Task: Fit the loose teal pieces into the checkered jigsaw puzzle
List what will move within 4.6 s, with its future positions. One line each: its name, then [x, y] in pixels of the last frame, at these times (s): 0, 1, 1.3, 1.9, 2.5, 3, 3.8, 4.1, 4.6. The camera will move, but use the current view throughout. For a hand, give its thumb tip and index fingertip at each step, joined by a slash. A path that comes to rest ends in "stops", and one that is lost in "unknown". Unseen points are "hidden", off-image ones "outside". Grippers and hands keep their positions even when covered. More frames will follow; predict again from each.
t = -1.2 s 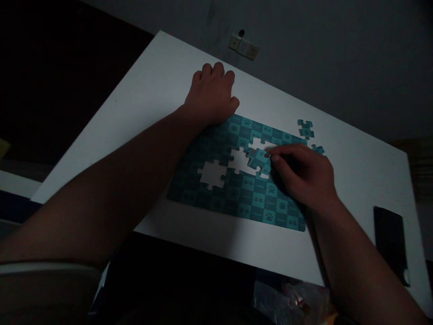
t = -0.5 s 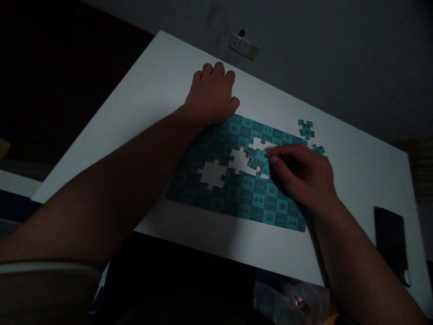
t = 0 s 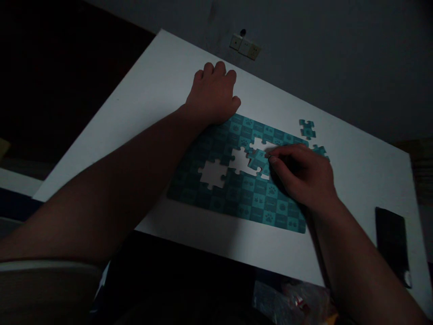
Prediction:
left hand: [247, 117]/[261, 83] [232, 98]/[236, 85] [233, 99]/[235, 85] [231, 97]/[233, 82] [231, 99]/[236, 84] [229, 98]/[231, 80] stops

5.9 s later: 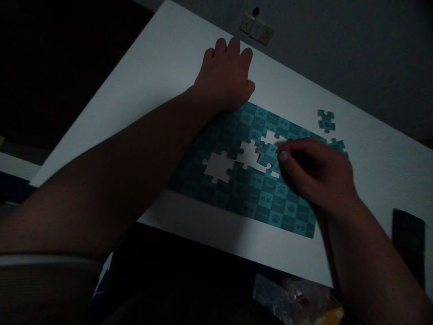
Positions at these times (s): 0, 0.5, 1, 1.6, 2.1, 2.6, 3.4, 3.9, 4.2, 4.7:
right hand: [279, 157]/[275, 155] [279, 157]/[274, 155] [283, 159]/[276, 154] [282, 159]/[276, 154] [282, 159]/[276, 154] [282, 160]/[276, 154] [282, 161]/[276, 154] [282, 160]/[276, 154] [285, 158]/[279, 154] [289, 157]/[285, 154]

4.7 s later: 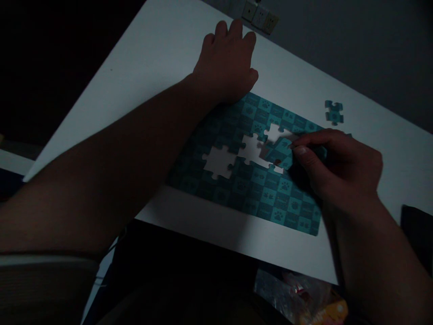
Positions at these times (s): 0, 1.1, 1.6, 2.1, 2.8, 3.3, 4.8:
teal jigsaw piece: [279, 151] [314, 137] [304, 139] [284, 149] [282, 150] [303, 138] [296, 139]
right hand: [293, 151]/[289, 148] [337, 128]/[337, 130] [315, 135]/[314, 135] [297, 146]/[296, 141] [296, 147]/[295, 144] [317, 137]/[320, 133] [312, 137]/[305, 134]

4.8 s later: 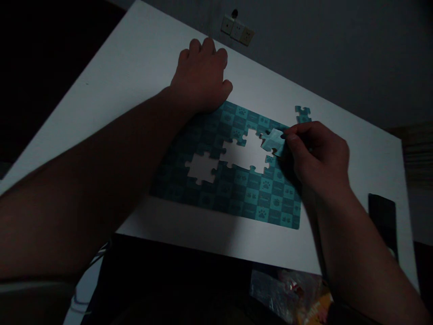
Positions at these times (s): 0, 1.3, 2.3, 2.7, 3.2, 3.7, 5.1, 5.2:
teal jigsaw piece: [273, 142] [345, 161] [332, 162] [322, 166] [324, 168] [324, 168] hidden hidden
black smartphone: [384, 227] [384, 227] [384, 227] [384, 227] [383, 227] [383, 227] [395, 231] [395, 231]
left hand: [223, 84]/[219, 63] [258, 71]/[216, 63] [260, 74]/[215, 64] [260, 72]/[217, 66] [237, 87]/[218, 63] [232, 84]/[215, 65] [227, 80]/[216, 64] [227, 80]/[216, 64]
right hand: [286, 140]/[281, 137] [357, 165]/[349, 165] [347, 166]/[337, 167] [352, 170]/[340, 166] unknown

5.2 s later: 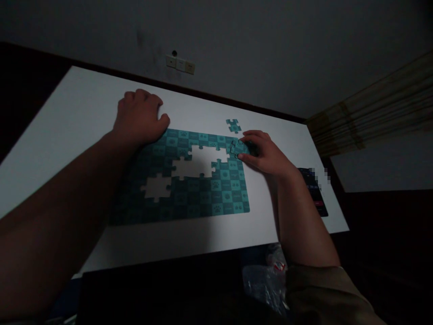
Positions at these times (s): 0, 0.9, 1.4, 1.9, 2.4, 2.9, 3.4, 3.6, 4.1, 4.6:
teal jigsaw piece: [233, 125] [233, 125] [233, 125] [233, 125] [233, 125] [233, 125] [239, 132] stops
teal jigsaw piece: [236, 148] [226, 155] [222, 171] [219, 155] [236, 164] [232, 167] stops
left hand: [168, 114]/[158, 102] [169, 113]/[159, 102] [168, 114]/[159, 102] [175, 117]/[166, 101] [177, 119]/[164, 100] [175, 125]/[166, 103] [174, 123]/[167, 102] [172, 121]/[165, 102] [182, 117]/[166, 99] [184, 121]/[165, 103]
right hand: [237, 157]/[239, 144] [226, 153]/[231, 150] [221, 168]/[231, 168] [221, 151]/[222, 150] [240, 158]/[237, 159] [235, 140]/[231, 130] [238, 136]/[235, 136] [235, 136]/[238, 131] [235, 135]/[239, 130] [240, 137]/[242, 129]

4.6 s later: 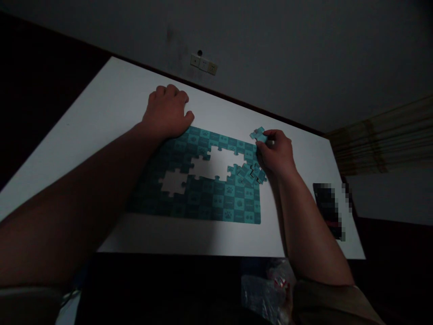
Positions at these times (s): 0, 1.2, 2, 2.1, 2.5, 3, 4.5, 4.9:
teal jigsaw piece: [258, 135] [225, 157] [277, 144] stops
teal jigsaw piece: [267, 151] [267, 151] [267, 151] [267, 151] [266, 156] [267, 154] [221, 167] [229, 167]
left hand: [207, 119]/[189, 100] [199, 116]/[193, 99] [203, 113]/[189, 96] [203, 114]/[190, 96] [199, 130]/[190, 96] [201, 126]/[195, 96] [199, 116]/[194, 98] [202, 119]/[196, 99]
right hand: [258, 142]/[260, 134] [233, 160]/[230, 155] [275, 146]/[275, 141] [267, 153]/[268, 144] [265, 159]/[263, 152] [266, 158]/[272, 151] [227, 165]/[233, 162] [235, 165]/[239, 163]

